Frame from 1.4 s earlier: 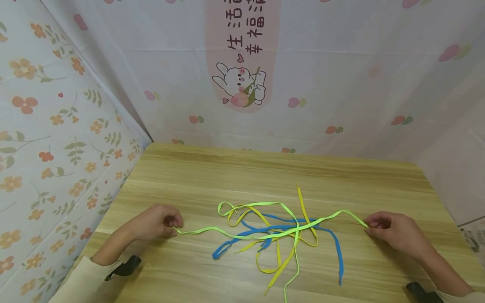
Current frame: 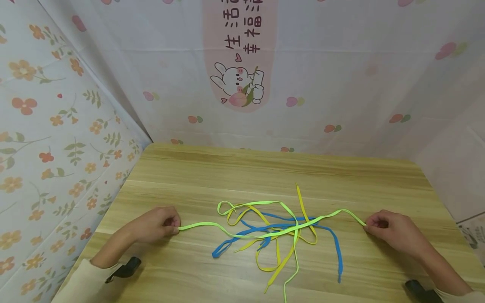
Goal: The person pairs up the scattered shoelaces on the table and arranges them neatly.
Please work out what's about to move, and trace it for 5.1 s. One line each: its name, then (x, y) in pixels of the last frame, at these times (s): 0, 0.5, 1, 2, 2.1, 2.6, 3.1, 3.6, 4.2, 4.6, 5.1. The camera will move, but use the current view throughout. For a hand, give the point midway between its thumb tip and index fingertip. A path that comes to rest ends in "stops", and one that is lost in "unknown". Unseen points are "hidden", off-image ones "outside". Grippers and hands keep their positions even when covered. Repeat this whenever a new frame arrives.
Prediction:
neon green shoelace: (274, 235) (275, 233) (277, 230) (280, 223) (280, 223) (282, 217) (285, 206) (286, 193) (288, 182) (288, 177) (290, 168)
left hand: (180, 231) (180, 226) (181, 226) (174, 218) (174, 217) (171, 211) (168, 201) (169, 183) (167, 174) (168, 170) (172, 159)
right hand: (370, 228) (379, 227) (385, 228) (395, 225) (398, 224) (406, 222) (422, 216) (426, 206) (429, 196) (428, 187) (429, 179)

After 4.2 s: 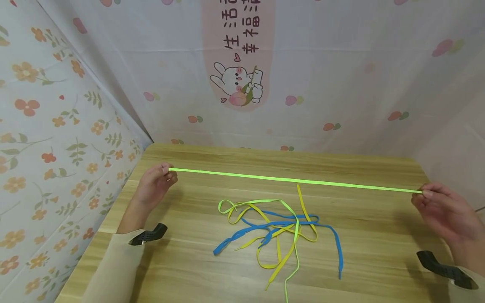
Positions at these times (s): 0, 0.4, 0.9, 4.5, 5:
neon green shoelace: (288, 180) (288, 175) (289, 166) (278, 159) (278, 159)
left hand: (168, 173) (168, 169) (172, 159) (204, 152) (194, 157)
right hand: (428, 192) (427, 183) (427, 175) unknown

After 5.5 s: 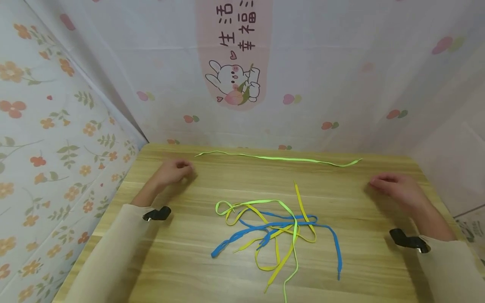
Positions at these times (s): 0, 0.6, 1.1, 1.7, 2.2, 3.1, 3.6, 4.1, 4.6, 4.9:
neon green shoelace: (278, 200) (278, 200) (278, 200) (278, 200) (279, 201) (279, 201) (282, 205) (288, 213) (290, 209) (292, 210)
left hand: (195, 169) (230, 198) (232, 206) (232, 207) (230, 204) (218, 199) (204, 189) (196, 185) (193, 184) (192, 183)
right hand: (372, 183) (332, 218) outside outside outside (327, 271) (361, 229) (392, 206) (400, 200) (406, 198)

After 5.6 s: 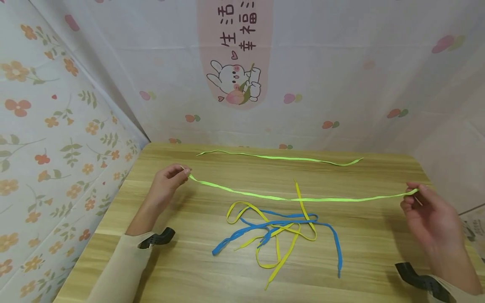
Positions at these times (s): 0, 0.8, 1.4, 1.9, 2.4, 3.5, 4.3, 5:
neon green shoelace: (296, 199) (296, 177) (295, 171) (295, 166) (294, 166) (294, 169) (292, 176) (292, 167)
left hand: (190, 173) (181, 163) (179, 158) (179, 154) (179, 155) (187, 160) (192, 162) (196, 156)
right hand: (420, 186) (432, 178) (433, 174) (431, 169) (426, 169) (415, 171) (407, 173) (401, 169)

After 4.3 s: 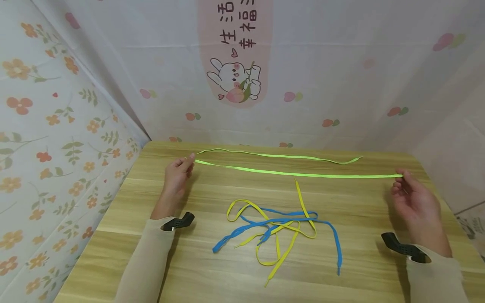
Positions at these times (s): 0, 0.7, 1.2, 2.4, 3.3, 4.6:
neon green shoelace: (293, 174) (292, 165) (290, 164) (286, 164) stops
left hand: (193, 160) (196, 154) (200, 153) (203, 154) (201, 155) (197, 170)

